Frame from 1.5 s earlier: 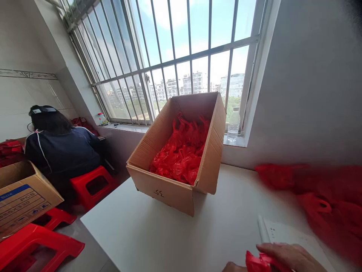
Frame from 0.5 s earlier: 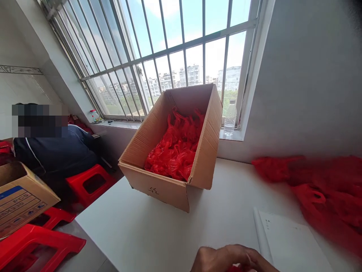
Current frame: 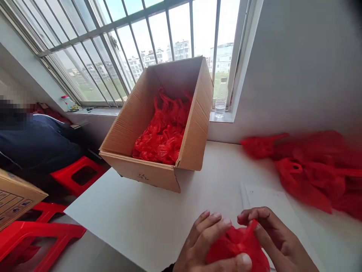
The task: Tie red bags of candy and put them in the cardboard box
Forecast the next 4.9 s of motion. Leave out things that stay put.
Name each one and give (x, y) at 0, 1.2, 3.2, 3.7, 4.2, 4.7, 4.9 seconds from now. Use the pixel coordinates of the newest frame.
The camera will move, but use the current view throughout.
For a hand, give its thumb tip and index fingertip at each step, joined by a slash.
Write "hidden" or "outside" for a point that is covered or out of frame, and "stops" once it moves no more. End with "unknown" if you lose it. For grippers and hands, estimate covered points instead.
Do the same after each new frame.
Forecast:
red plastic bag of candy: (301, 181) (301, 181) (301, 181) (290, 170) (260, 187) (225, 223) (228, 230)
left hand: outside/(245, 259) (230, 251)/(232, 246) unknown

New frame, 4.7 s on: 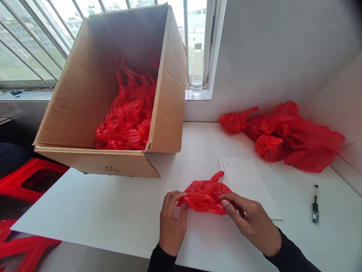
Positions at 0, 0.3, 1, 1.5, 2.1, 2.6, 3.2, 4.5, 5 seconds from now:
red plastic bag of candy: (205, 196) (207, 202) (208, 211) (205, 215) (200, 214) (200, 219) (206, 220) (207, 207) (206, 209)
left hand: (184, 202)/(189, 195) (194, 204)/(199, 192) (196, 202)/(201, 197) (186, 200)/(186, 191) (187, 205)/(180, 206) (181, 210)/(178, 211) (185, 197)/(182, 194) (195, 183)/(194, 178) (195, 187)/(195, 184)
right hand: (226, 205)/(221, 203) (220, 200)/(215, 189) (224, 201)/(219, 193) (228, 196)/(225, 192) (229, 217)/(218, 206) (219, 220)/(214, 217) (221, 193)/(218, 193) (213, 190)/(209, 186) (219, 193)/(211, 193)

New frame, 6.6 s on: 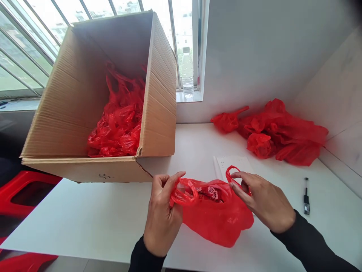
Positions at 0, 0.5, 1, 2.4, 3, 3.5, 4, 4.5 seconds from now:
red plastic bag of candy: (214, 212) (207, 215) (210, 214) (223, 223) (205, 205) (204, 210) (213, 210) (205, 205)
white notebook: (240, 178) (240, 178) (258, 182) (261, 180) stops
left hand: (176, 191)/(185, 173) (175, 166)/(182, 173) (186, 171)/(191, 180) (233, 200)/(228, 203) (198, 167)/(213, 173) (209, 194)/(202, 189) (195, 188)/(203, 191) (167, 209)/(177, 196)
right hand: (232, 183)/(232, 175) (224, 170)/(219, 163) (227, 190)/(226, 173) (207, 192)/(191, 177) (218, 170)/(217, 179) (211, 170)/(199, 168) (203, 175)/(198, 180) (232, 170)/(230, 177)

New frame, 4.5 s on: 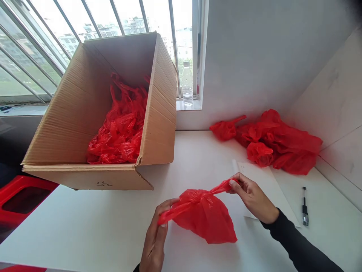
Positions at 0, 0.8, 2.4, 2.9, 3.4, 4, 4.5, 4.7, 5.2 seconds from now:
red plastic bag of candy: (204, 216) (206, 221) hidden (127, 124) stops
red plastic bag of candy: (224, 129) (224, 129) (224, 129) (224, 129) (213, 136) (212, 182) (211, 183) (211, 180) (215, 184)
left hand: (166, 219)/(176, 206) (203, 225)/(204, 204) unknown
right hand: (231, 180)/(229, 186) (227, 206)/(219, 203) unknown

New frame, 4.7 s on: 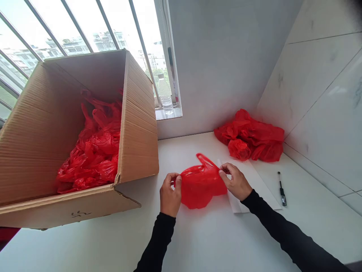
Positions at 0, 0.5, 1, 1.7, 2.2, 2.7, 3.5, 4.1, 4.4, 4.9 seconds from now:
red plastic bag of candy: (201, 185) (203, 188) (203, 189) (201, 182) (200, 195) (205, 192) (207, 189) (202, 198) (201, 201) (196, 196)
left hand: (182, 176)/(183, 178) (178, 182)/(179, 182) (180, 192)/(173, 185) (179, 170)/(177, 173) (177, 185)/(181, 191) (183, 189)/(183, 179) (213, 175)/(207, 158) (218, 183)/(214, 183) (205, 166)/(206, 176) (193, 162)/(194, 169)
right hand: (219, 172)/(219, 173) (224, 171)/(224, 177) (229, 165)/(228, 166) (222, 157)/(221, 159) (229, 192)/(227, 189) (230, 178)/(226, 175) (206, 154)/(202, 151) (203, 165)/(194, 165) (203, 170)/(196, 163) (199, 170)/(196, 170)

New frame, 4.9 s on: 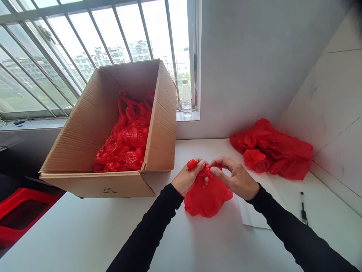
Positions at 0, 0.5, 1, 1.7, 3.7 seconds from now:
red plastic bag of candy: (207, 194) (207, 193) (212, 198) (211, 195) (138, 109)
left hand: (209, 161)/(209, 168) (209, 178)/(209, 173) (205, 181)/(213, 170) (200, 175)/(205, 170) (136, 104)/(131, 101)
right hand: (213, 169)/(211, 169) (214, 164)/(206, 167) (209, 173)/(207, 176) (208, 171)/(202, 173) (198, 168)/(205, 151)

